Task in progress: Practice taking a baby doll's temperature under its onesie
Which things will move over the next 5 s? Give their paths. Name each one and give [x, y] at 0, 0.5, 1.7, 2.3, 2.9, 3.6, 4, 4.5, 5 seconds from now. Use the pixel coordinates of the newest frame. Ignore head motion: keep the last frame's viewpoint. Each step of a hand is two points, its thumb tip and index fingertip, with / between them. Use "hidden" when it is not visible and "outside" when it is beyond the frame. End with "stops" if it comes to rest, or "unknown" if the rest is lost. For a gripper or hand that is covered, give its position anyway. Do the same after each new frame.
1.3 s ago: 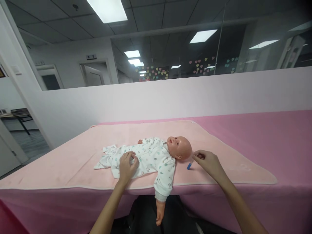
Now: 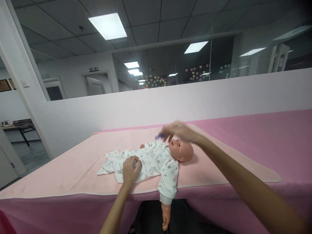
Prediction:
thermometer with blue end: [160, 136] [165, 148] [196, 165] stops
left hand: [139, 161]/[140, 162] [139, 160]/[140, 162] [165, 154]/[165, 152] [161, 152]/[162, 149] [159, 152]/[161, 150] [152, 156]/[154, 155] [151, 154]/[153, 153] [153, 156]/[153, 153] [153, 155]/[153, 155]
right hand: [164, 124]/[162, 131] [165, 147]/[165, 142] [169, 151]/[164, 147] [164, 152]/[160, 147] [165, 149]/[161, 148] [167, 149]/[162, 147] [161, 152]/[159, 152] stops

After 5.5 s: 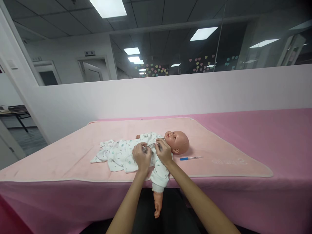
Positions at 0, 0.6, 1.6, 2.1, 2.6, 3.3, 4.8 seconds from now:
left hand: [147, 148]/[147, 146] [133, 153]/[137, 151] unknown
right hand: [157, 144]/[154, 144] [158, 144]/[155, 144] [157, 144]/[155, 145] [157, 144]/[155, 145] [157, 144]/[155, 145] [159, 144]/[154, 142] [150, 133]/[152, 131]

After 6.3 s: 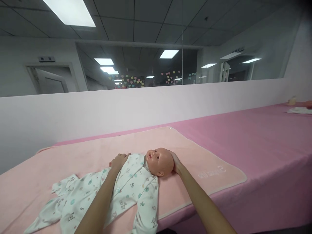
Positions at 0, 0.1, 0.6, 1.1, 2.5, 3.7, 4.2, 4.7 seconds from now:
left hand: [131, 155]/[129, 158] [130, 155]/[128, 159] [130, 156]/[126, 164] [130, 156]/[126, 164] [130, 156]/[126, 165] [140, 160]/[141, 158] unknown
right hand: [165, 151]/[158, 153] [165, 151]/[157, 153] [169, 151]/[162, 154] [168, 150]/[158, 153] [168, 151]/[161, 154] [169, 152]/[165, 152] [140, 160]/[137, 163] [158, 152]/[155, 155]

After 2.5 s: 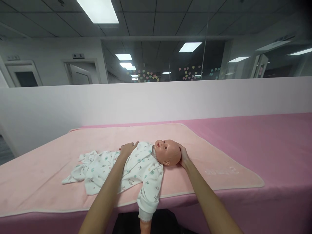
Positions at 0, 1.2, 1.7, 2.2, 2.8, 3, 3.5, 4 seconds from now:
thermometer with blue end: hidden hidden hidden [153, 135] [162, 150] [186, 173] [189, 172] [189, 172]
left hand: [139, 142]/[135, 150] [148, 146]/[149, 145] unknown
right hand: [175, 143]/[169, 144] [176, 144]/[172, 143] [148, 146]/[145, 148] [165, 140]/[162, 142] [180, 154]/[175, 153] [199, 171]/[196, 171] [149, 155]/[146, 152] [151, 153]/[147, 151]

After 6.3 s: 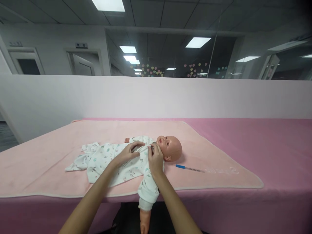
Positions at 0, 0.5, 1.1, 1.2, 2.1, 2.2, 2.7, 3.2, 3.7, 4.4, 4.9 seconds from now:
left hand: [141, 153]/[145, 145] [132, 149]/[136, 147] [136, 154]/[139, 151] [136, 154]/[139, 151] [134, 153]/[137, 152] [136, 153]/[138, 153] [137, 155]/[139, 155] [137, 155]/[138, 154] [127, 159]/[129, 154] [120, 159]/[124, 157] [123, 160]/[125, 158]
right hand: [151, 146]/[149, 146] [137, 153]/[137, 152] [140, 151]/[138, 152] [141, 151]/[139, 152] [141, 150]/[139, 152] [141, 151]/[139, 152] [142, 152]/[139, 153] [141, 152]/[139, 154] [145, 151]/[140, 150] [127, 158]/[126, 159] [127, 157]/[127, 158]

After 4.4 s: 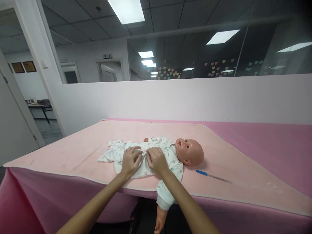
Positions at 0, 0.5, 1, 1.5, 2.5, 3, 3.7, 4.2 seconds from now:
thermometer with blue end: [213, 176] [213, 176] [213, 176] [213, 176] [213, 176] [212, 177] [201, 158] [187, 135]
left hand: [141, 155]/[145, 154] [144, 156]/[145, 155] [142, 157]/[144, 156] [138, 153]/[138, 152] [146, 160]/[148, 157] [142, 154]/[141, 157] [137, 151]/[137, 156] [136, 152]/[137, 157]
right hand: [148, 155]/[146, 156] [148, 154]/[147, 155] [148, 154]/[147, 155] [153, 151]/[151, 153] [166, 160]/[161, 157] [230, 187]/[226, 183] [201, 166]/[202, 172] [188, 135]/[184, 148]

